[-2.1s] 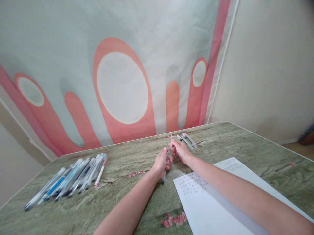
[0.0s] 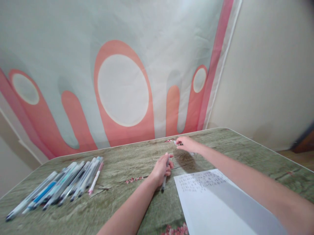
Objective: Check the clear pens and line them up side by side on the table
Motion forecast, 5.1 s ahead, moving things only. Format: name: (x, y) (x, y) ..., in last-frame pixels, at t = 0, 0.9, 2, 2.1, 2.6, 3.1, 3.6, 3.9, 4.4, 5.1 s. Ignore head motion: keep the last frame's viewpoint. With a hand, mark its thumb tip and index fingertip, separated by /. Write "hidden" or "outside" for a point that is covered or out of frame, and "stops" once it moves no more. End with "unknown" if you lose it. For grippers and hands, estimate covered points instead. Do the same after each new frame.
clear pen with dark end: (165, 174) (164, 173) (169, 167) (169, 167) (169, 166) (169, 165) (168, 167) stops
white sheet with handwriting: (216, 206) (215, 228) (213, 224) stops
left hand: (168, 153)/(172, 156) (167, 155)/(169, 155) (173, 157)/(173, 159) stops
right hand: (177, 142)/(175, 140) (182, 195)/(179, 187) (174, 151)/(173, 153) (174, 151)/(173, 153) (174, 150)/(173, 153) (176, 145)/(176, 148) (176, 143)/(176, 144) (176, 144)/(176, 145) (176, 143)/(174, 141) (176, 143)/(174, 140)

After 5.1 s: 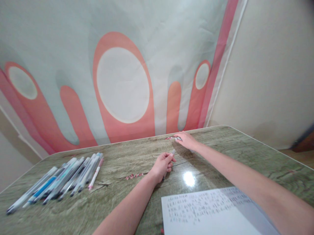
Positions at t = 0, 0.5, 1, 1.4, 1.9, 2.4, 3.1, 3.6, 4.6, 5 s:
clear pen with dark end: (168, 164) (166, 157) (165, 150) stops
left hand: (174, 154)/(172, 157) (164, 150)/(164, 149) (162, 148)/(161, 145) (164, 149)/(163, 148) (164, 149)/(163, 149) (162, 148)/(161, 150) stops
right hand: (176, 141)/(174, 137) (171, 157)/(172, 167) (175, 153)/(176, 160) (178, 150)/(179, 160) (180, 150)/(180, 158) (178, 151)/(177, 157) stops

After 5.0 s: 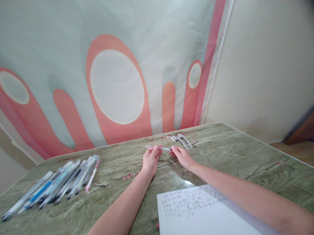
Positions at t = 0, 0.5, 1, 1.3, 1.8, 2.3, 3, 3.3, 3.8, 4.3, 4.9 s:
clear pen with dark end: (160, 148) (159, 149) (159, 149) (158, 149) (157, 149) (156, 149) (133, 149) (136, 149) (142, 149) (148, 149) (163, 153)
thin black ink refill: hidden hidden hidden hidden hidden hidden (160, 149) (166, 150) (174, 146) stops
left hand: (157, 147)/(156, 150) (157, 147)/(155, 148) (156, 147)/(155, 148) (155, 147)/(154, 149) (154, 147)/(154, 149) (154, 147)/(154, 148) (131, 147)/(134, 148) (134, 147)/(137, 149) (140, 146)/(143, 148) (146, 145)/(147, 147) (163, 149)/(164, 152)
right hand: (173, 148)/(170, 154) (172, 149)/(170, 154) (171, 151)/(170, 153) (171, 152)/(170, 152) (173, 151)/(173, 152) (171, 151)/(169, 152) (172, 152)/(171, 154) (174, 152)/(174, 155) (182, 153)/(179, 154) (184, 154)/(182, 155) (175, 152)/(172, 151)

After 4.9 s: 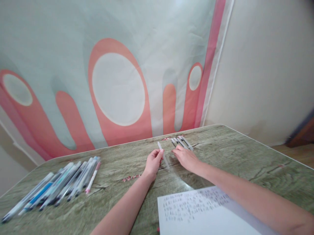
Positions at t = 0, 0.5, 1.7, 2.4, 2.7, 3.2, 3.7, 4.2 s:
clear pen with dark end: (163, 155) (164, 156) (176, 149) stops
left hand: (163, 151)/(164, 154) (164, 152)/(165, 154) (170, 156)/(170, 154) (171, 159)/(172, 158) stops
right hand: (175, 154)/(173, 153) (174, 142)/(175, 142) (178, 153)/(178, 151) (185, 151)/(184, 151) (183, 149)/(183, 149) stops

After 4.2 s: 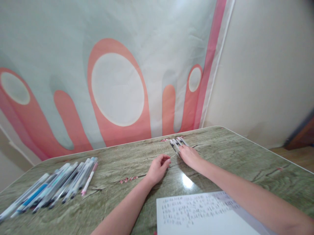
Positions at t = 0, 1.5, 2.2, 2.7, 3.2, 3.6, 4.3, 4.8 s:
clear pen with black end: hidden hidden hidden (87, 168) (121, 168) (157, 169) (166, 173) (167, 171)
translucent white pen cap: hidden hidden hidden (91, 163) (128, 159) (166, 155) (172, 160) (172, 160)
left hand: (170, 161)/(171, 160) (141, 148)/(143, 146) (96, 166)/(95, 164) (93, 168)/(86, 169) unknown
right hand: (181, 151)/(180, 151) (175, 159)/(173, 160) (172, 165)/(170, 167) (172, 165)/(170, 167) (172, 165)/(170, 167) (173, 160)/(170, 162) (173, 159)/(175, 163) (172, 159)/(176, 165)

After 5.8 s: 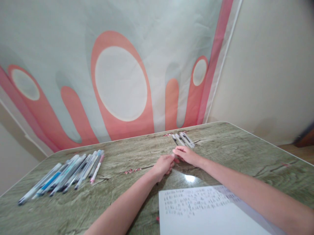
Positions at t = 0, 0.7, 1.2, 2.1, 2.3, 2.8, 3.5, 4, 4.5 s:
translucent white pen cap: (174, 152) (173, 152) (173, 152) (169, 138) stops
left hand: (175, 154)/(178, 161) (174, 155)/(175, 162) (174, 152)/(177, 160) (171, 156)/(170, 158) (171, 156)/(170, 158) (172, 156)/(169, 157) (171, 155)/(169, 157) (169, 151)/(168, 154) (170, 152)/(169, 155)
right hand: (174, 151)/(178, 157) (173, 152)/(177, 159) (173, 150)/(176, 156) (166, 137)/(169, 137) (164, 138)/(167, 139) (168, 134)/(167, 134) (168, 140)/(167, 136) (168, 144)/(167, 147) (169, 147)/(169, 149)

